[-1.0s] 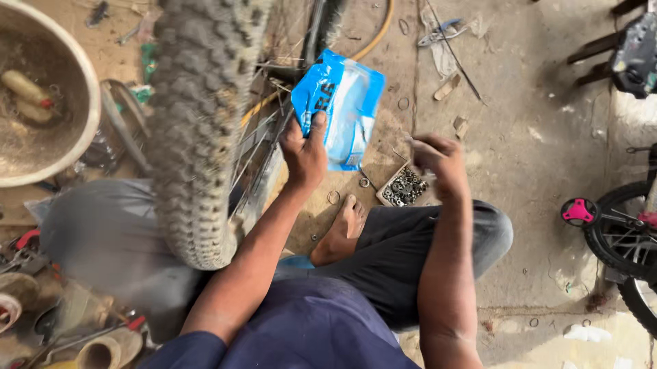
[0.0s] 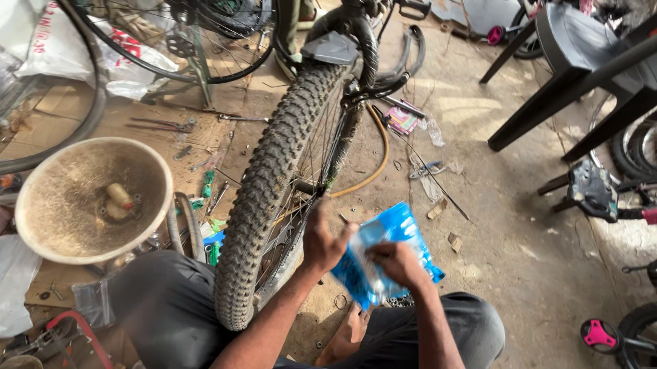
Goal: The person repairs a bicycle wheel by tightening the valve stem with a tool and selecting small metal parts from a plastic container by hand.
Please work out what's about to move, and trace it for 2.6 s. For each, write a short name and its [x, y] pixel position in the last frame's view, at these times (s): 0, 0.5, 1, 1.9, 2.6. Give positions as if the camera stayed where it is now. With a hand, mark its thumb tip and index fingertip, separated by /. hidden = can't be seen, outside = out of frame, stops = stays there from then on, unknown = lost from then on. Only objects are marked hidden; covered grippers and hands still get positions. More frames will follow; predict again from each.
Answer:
blue plastic packet: [385, 254] [358, 266] [378, 259] [344, 271] [359, 261]
coiled black cable: hidden hidden hidden [440, 221] [374, 248]
left hand: [356, 225]/[334, 204] [345, 233]/[338, 234] [352, 234]/[357, 248] [315, 252]/[310, 256] [344, 229]/[346, 236]
right hand: [369, 256]/[367, 252] [359, 321]/[352, 315] [393, 248]/[404, 231] [475, 240]/[480, 232] [417, 242]/[417, 230]

